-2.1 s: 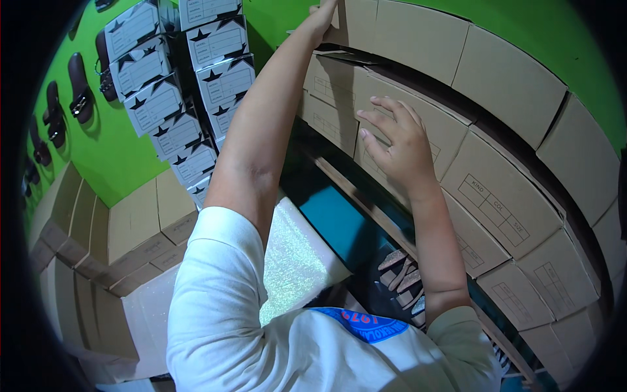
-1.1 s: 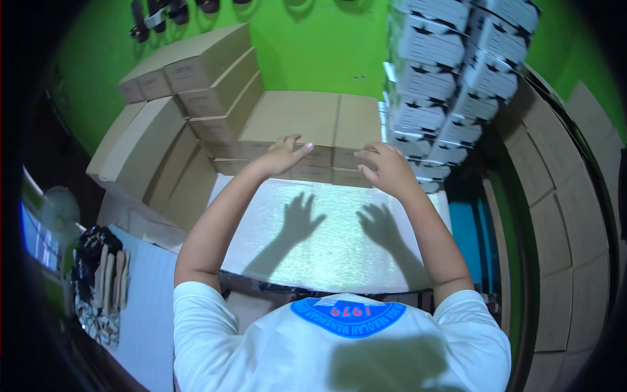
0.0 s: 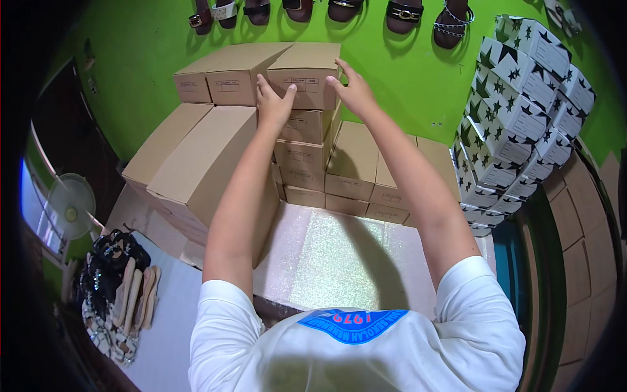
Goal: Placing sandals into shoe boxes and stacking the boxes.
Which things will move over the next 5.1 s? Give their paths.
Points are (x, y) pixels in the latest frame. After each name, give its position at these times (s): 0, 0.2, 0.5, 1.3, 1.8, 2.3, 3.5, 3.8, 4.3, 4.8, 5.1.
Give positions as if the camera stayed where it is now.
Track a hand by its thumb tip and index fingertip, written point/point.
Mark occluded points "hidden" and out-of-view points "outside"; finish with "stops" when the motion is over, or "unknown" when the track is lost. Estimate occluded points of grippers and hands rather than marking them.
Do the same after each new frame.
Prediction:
brown cardboard shoe box: (304, 73) (323, 79) (352, 130) (372, 266) (373, 266) (374, 262) (375, 264) (369, 263) (376, 267) (376, 270) (375, 275)
left hand: (296, 85)/(259, 75) (309, 85)/(278, 73) (380, 210)/(368, 145) (385, 293)/(392, 281) (357, 265)/(349, 241) (339, 273)/(316, 243) (339, 279)/(331, 246) (329, 267)/(312, 254) (315, 253)/(320, 250) (339, 273)/(329, 249) (340, 260)/(324, 239)
right hand: (323, 80)/(338, 60) (346, 77)/(354, 66) (443, 120)/(428, 111) (416, 253)/(413, 247) (388, 272)/(398, 254) (404, 282)/(423, 261) (405, 284)/(425, 262) (407, 279)/(413, 270) (427, 274)/(431, 263) (430, 277)/(427, 269) (440, 270)/(434, 259)

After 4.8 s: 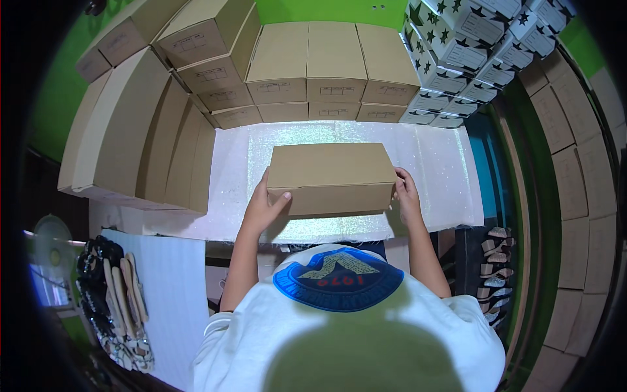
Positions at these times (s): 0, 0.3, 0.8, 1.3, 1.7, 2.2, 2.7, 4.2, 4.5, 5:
left hand: (287, 192)/(272, 167) (282, 177)/(262, 158) (287, 175)/(278, 150) (288, 168)/(281, 153) (300, 160)/(302, 154) (274, 179)/(263, 160) (274, 189)/(270, 167) (295, 227)/(296, 218) (296, 224)/(293, 222) (292, 236)/(285, 219)
right hand: (397, 177)/(393, 169) (408, 169)/(399, 156) (372, 168)/(377, 149) (340, 160)/(341, 152) (325, 159)/(323, 155) (387, 169)/(389, 160) (381, 182)/(389, 168) (370, 225)/(369, 218) stops

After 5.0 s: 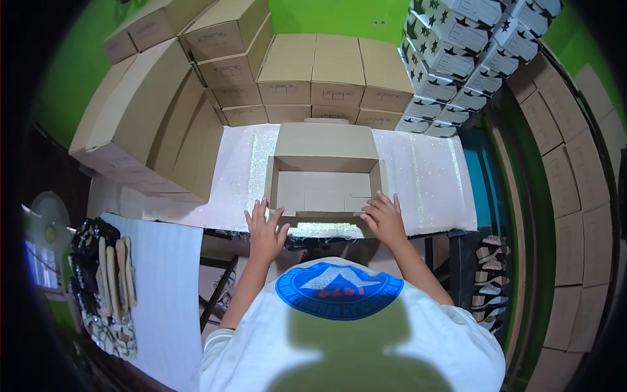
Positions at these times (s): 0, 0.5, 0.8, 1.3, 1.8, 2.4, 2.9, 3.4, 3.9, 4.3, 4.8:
pair of white jeweled sandals: hidden (102, 332) (102, 332) (102, 332) (102, 332) (102, 332) (102, 332) (105, 319) (103, 319) (100, 327) (133, 372)
left hand: (288, 227)/(283, 210) (322, 290)/(318, 269) (322, 323)/(318, 303) (286, 355)/(281, 339) (231, 389)/(224, 377) (188, 388)/(185, 382) (97, 335)/(92, 329) (88, 301)/(87, 293) (95, 317)/(85, 301) (92, 326)/(77, 312) (119, 364)/(97, 351)
right hand: (363, 219)/(364, 211) (348, 281)/(356, 256) (345, 312)/(352, 289) (303, 345)/(304, 326) (240, 382)/(230, 369) (200, 382)/(191, 371) (132, 360)/(126, 345) (120, 344)/(121, 330) (122, 341)/(120, 326) (124, 345)/(117, 333) outside

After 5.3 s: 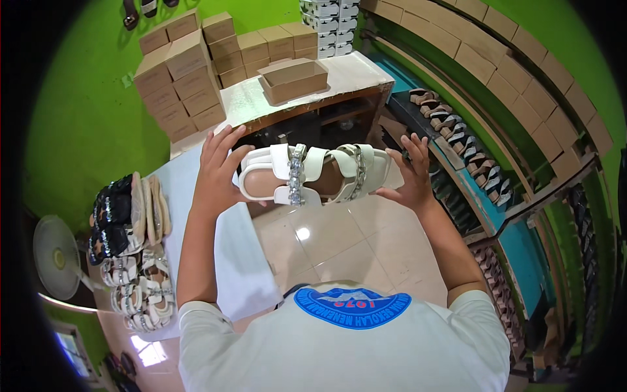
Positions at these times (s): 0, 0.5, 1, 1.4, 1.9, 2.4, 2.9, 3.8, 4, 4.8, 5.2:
pair of white jeweled sandals: (313, 174) (314, 123) (308, 84) (297, 73) (298, 82) (298, 83) (298, 83) (298, 83) (298, 83) hidden hidden
left hand: (265, 198)/(249, 150) (278, 144)/(268, 105) (281, 101)/(273, 75) (276, 92)/(266, 74) (278, 97)/(261, 81) (282, 102)/(264, 90) (281, 101)/(268, 91) (264, 78)/(258, 83) (256, 77)/(258, 85) (292, 84)/(287, 76) (299, 96)/(293, 83)
right hand: (371, 191)/(387, 152) (359, 136)/(362, 103) (344, 95)/(346, 71) (329, 79)/(328, 62) (322, 84)/(319, 70) (324, 91)/(323, 77) (325, 87)/(323, 80) (309, 69)/(310, 63) (299, 65)/(300, 58) (312, 78)/(309, 75) (304, 92)/(297, 85)

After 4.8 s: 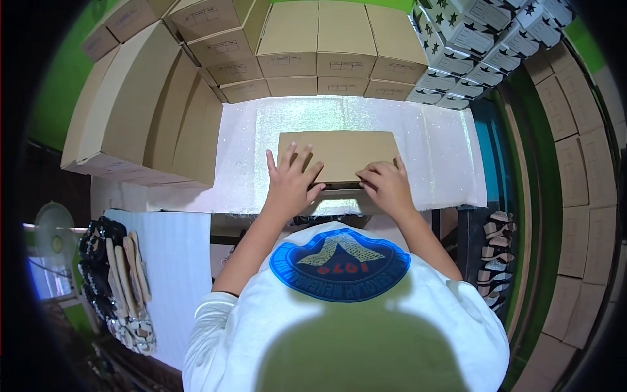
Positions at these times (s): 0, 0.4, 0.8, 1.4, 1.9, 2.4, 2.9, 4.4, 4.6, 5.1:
brown cardboard shoe box: (339, 161) (338, 160) (338, 161) (336, 156) (335, 134) (334, 127) (331, 132) hidden hidden hidden
left hand: (322, 187)/(320, 164) (330, 195)/(332, 165) (312, 197)/(300, 163) (292, 170)/(282, 153) (296, 122)/(293, 111) (301, 151)/(295, 100) (296, 155)/(294, 106) unknown
right hand: (364, 184)/(361, 175) (340, 196)/(334, 176) (366, 194)/(373, 165) (380, 172)/(393, 153) (376, 132)/(373, 117) (362, 158)/(364, 115) (366, 160)/(365, 120) unknown

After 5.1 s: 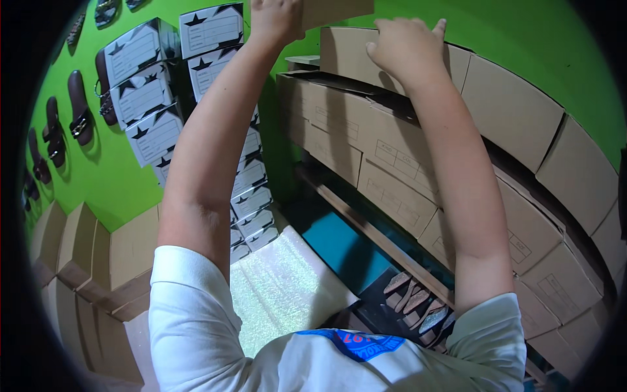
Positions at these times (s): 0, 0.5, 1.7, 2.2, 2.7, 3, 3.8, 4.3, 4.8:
brown cardboard shoe box: (331, 12) (312, 40) (288, 38) (283, 36) hidden hidden hidden hidden hidden
brown cardboard shoe box: (78, 243) (78, 243) (78, 243) (78, 243) (78, 243) (78, 243) (80, 244) (94, 253) (179, 327)
left hand: (304, 22)/outside (301, 57)/(308, 16) (307, 69)/(314, 25) (306, 70)/(308, 23) (246, 231)/(242, 181) (171, 300)/(151, 267) (71, 259)/(58, 262) (81, 282)/(73, 269) (209, 360)/(196, 347)
right hand: (376, 43)/(382, 25) (380, 51)/(386, 39) (377, 52)/(388, 37) (374, 52)/(383, 33) (242, 168)/(239, 147) (193, 257)/(189, 245) (76, 269)/(84, 241) (91, 266)/(103, 243) (193, 305)/(193, 292)

